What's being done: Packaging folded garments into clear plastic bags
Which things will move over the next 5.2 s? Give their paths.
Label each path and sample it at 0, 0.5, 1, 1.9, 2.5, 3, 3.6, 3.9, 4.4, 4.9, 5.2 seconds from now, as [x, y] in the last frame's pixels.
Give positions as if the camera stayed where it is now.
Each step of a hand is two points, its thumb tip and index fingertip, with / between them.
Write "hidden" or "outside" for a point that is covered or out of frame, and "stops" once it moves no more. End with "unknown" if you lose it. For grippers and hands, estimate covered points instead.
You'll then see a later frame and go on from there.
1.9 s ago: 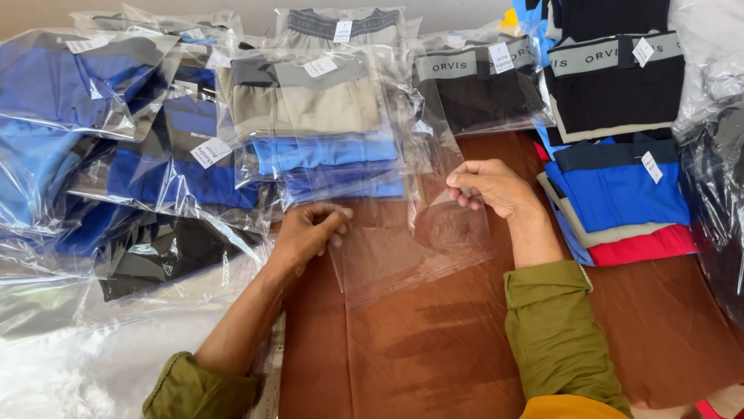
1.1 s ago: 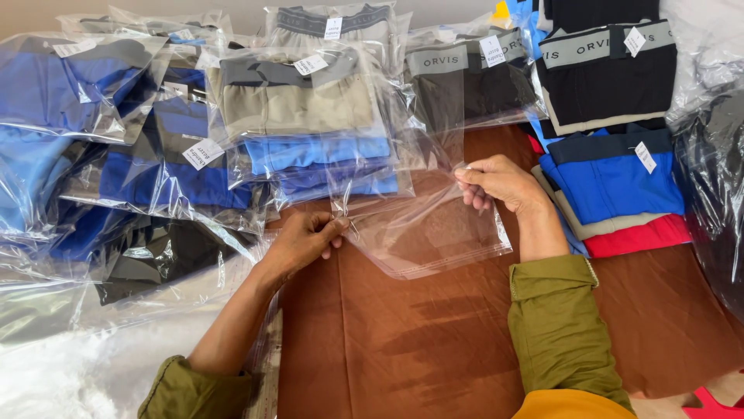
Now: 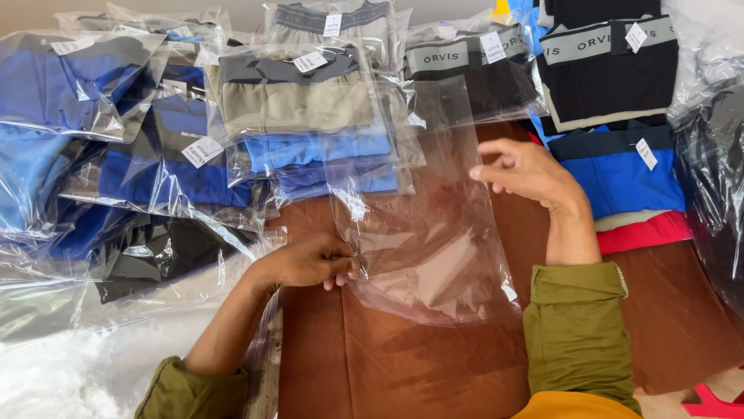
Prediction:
clear plastic bag: [418, 209] [420, 241] [421, 252] [430, 250] [430, 250] [430, 250] [430, 250] [430, 250] [436, 257] [393, 236] [407, 244]
blue boxer briefs with navy waistband: [622, 175] [622, 175] [622, 175] [622, 175] [622, 175] [626, 166] [621, 166] [628, 163] [490, 171] [484, 172] [572, 135]
left hand: [351, 266]/[353, 280] [362, 301]/[334, 296] [369, 275]/[373, 250] [374, 279]/[373, 252] [374, 278]/[373, 250] [374, 277]/[374, 249] [378, 276]/[370, 253] [380, 276]/[370, 251] [375, 281]/[375, 252] [354, 272]/[377, 237] [380, 262]/[403, 218]
right hand: [479, 176]/[478, 153] [475, 173]/[471, 152] [422, 188]/[418, 164] [550, 150]/[573, 140] [559, 160]/[583, 139] [588, 157]/[587, 141] [543, 177]/[588, 147] [597, 161]/[594, 142] [510, 168]/[490, 153] [514, 163]/[499, 142] [619, 124]/[627, 93]

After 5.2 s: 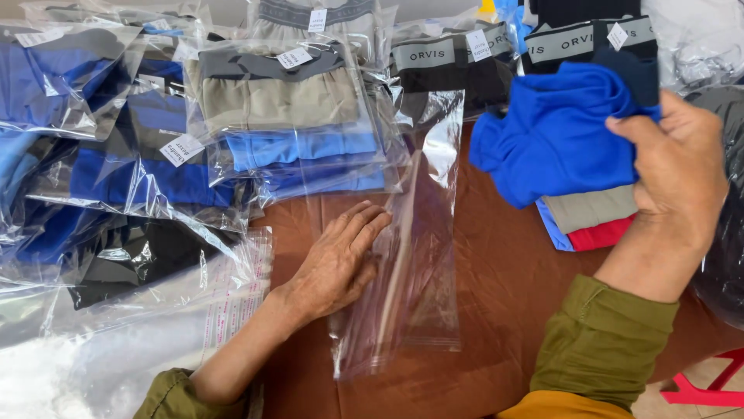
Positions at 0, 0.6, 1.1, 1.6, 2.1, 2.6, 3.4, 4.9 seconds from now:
clear plastic bag: [395, 244] [351, 278] [347, 280] [347, 280] [347, 280] [347, 280] [347, 280] [378, 265]
blue boxer briefs with navy waistband: [558, 134] [386, 214] [386, 230] [384, 232] [389, 231] [392, 222] [366, 227] [439, 208]
left hand: [369, 262]/[391, 218] [355, 235]/[376, 254] [326, 228]/[341, 250] [348, 233]/[347, 234] [347, 224]/[354, 211] [350, 217]/[347, 201] [343, 196]/[330, 192] [362, 263]/[347, 249]
right hand: [604, 123]/[611, 92] [377, 219]/[362, 200] [411, 197]/[438, 203] [412, 201]/[429, 188] [418, 201]/[430, 190] [415, 183]/[408, 137] [361, 256]/[343, 174] [454, 203]/[422, 160]

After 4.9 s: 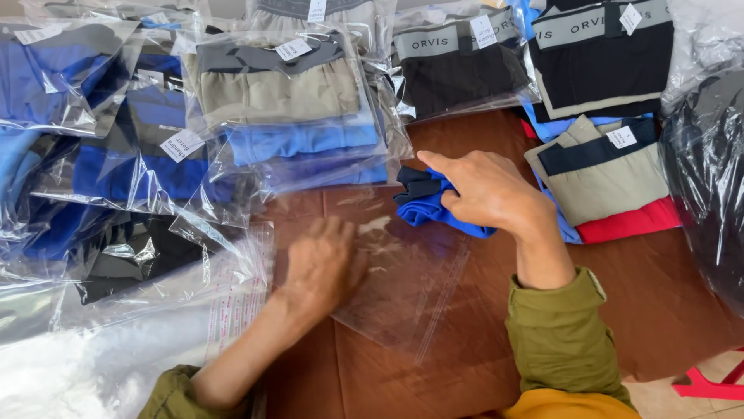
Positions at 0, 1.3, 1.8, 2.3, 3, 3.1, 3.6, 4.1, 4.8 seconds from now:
clear plastic bag: [378, 262] [377, 268] [353, 237] [249, 157] [389, 104] [399, 122] [417, 151] [452, 167] [442, 206]
blue boxer briefs with navy waistband: [439, 204] [447, 203] [419, 233] [351, 222] [377, 145] [381, 148] [416, 133] [409, 135] [424, 207]
left hand: [363, 260]/[348, 246] [371, 258]/[361, 251] [347, 221]/[347, 207] [342, 204]/[344, 198] [357, 231]/[314, 167] [357, 233]/[342, 169] [382, 272]/[375, 207] [407, 289]/[401, 249] [351, 201]/[340, 198]
right hand: [455, 198]/[423, 155] [464, 195]/[497, 195] [431, 231]/[446, 224] [351, 221]/[361, 212] [406, 154]/[414, 137] [403, 157]/[415, 144] [432, 129]/[463, 125] [398, 150]/[426, 122] [420, 165]/[446, 183]

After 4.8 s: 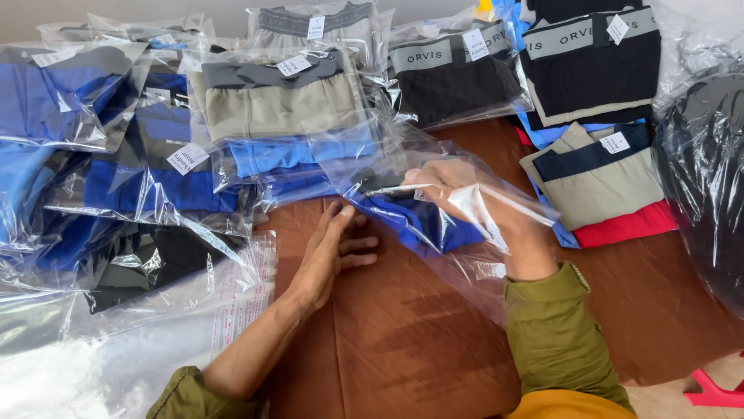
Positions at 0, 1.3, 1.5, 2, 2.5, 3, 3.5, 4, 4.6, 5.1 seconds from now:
clear plastic bag: [436, 209] [382, 234] [383, 242] [382, 244] [396, 252] [399, 244] [401, 245] [407, 237] [406, 233] [408, 213]
blue boxer briefs with navy waistband: [421, 212] [379, 216] [379, 219] [381, 230] [392, 240] [393, 235] [395, 232] [398, 226] [402, 224] [404, 197]
left hand: [350, 207]/[340, 205] [332, 217]/[305, 179] [326, 216]/[307, 179] [320, 225]/[319, 189] [337, 237]/[343, 190] [320, 190]/[332, 192] [345, 230]/[326, 185] [344, 249]/[330, 252] [346, 267]/[333, 257] [341, 224]/[339, 205]
right hand: [415, 171]/[441, 188] [357, 280]/[346, 223] [347, 315]/[339, 236] [569, 255]/[464, 328] [449, 153]/[443, 174] [453, 145]/[458, 144] [448, 176]/[448, 164] [457, 179]/[458, 188] [472, 212]/[475, 215] [486, 151]/[468, 175]

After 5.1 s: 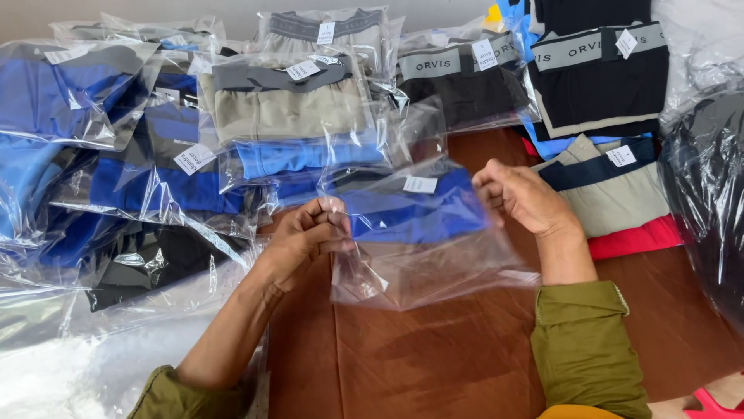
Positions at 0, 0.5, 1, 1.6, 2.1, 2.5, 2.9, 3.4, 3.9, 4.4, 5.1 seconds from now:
clear plastic bag: [413, 221] [425, 226] [428, 239] [433, 232] [421, 220] [433, 216] [435, 217] [420, 204] [426, 275] [422, 260] [430, 227]
blue boxer briefs with navy waistband: [409, 206] [413, 214] [417, 223] [422, 208] [412, 183] [419, 167] [420, 183] [408, 183] [415, 255] [411, 233] [415, 206]
left hand: [345, 231]/[344, 212] [368, 258]/[363, 241] [372, 264]/[366, 259] [370, 250]/[367, 233] [329, 219]/[328, 182] [343, 236]/[333, 180] [333, 218]/[322, 186] [303, 246]/[306, 248] [330, 257]/[322, 262] [335, 214]/[335, 217] [356, 221]/[362, 233]
right hand: [492, 163]/[473, 186] [477, 200]/[468, 181] [483, 207]/[479, 208] [495, 182]/[487, 175] [507, 163]/[500, 154] [533, 153]/[523, 147] [544, 160]/[539, 153] [580, 211]/[553, 216] [496, 176]/[490, 194] [469, 185]/[464, 187] [491, 178]/[466, 176]

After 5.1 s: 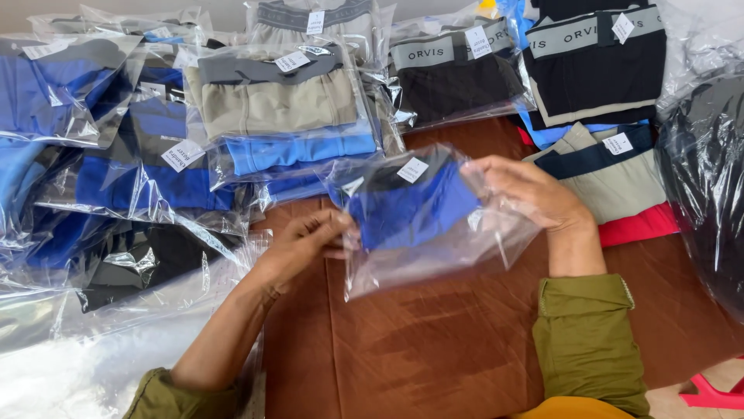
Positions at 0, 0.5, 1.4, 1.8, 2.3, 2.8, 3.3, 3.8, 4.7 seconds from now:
clear plastic bag: [424, 221] [442, 239] [418, 246] [448, 246] [438, 269] [440, 281] [424, 289] [408, 285] [419, 292]
blue boxer briefs with navy waistband: [409, 200] [417, 201] [418, 202] [437, 203] [430, 206] [431, 213] [412, 231] [389, 230] [401, 231]
left hand: [349, 216]/[356, 228] [318, 200]/[360, 201] [333, 209]/[322, 169] [373, 270]/[366, 260] [368, 241]/[375, 248] [367, 272]/[363, 276] [337, 208]/[331, 200] [309, 194]/[312, 195] [381, 246]/[365, 194]
right hand: [485, 169]/[460, 169] [574, 149]/[482, 159] [492, 159]/[487, 162] [493, 167]/[494, 157] [482, 175]/[482, 155] [489, 176]/[485, 176] [467, 178]/[463, 177] [451, 168]/[447, 166] [420, 183]/[425, 140]

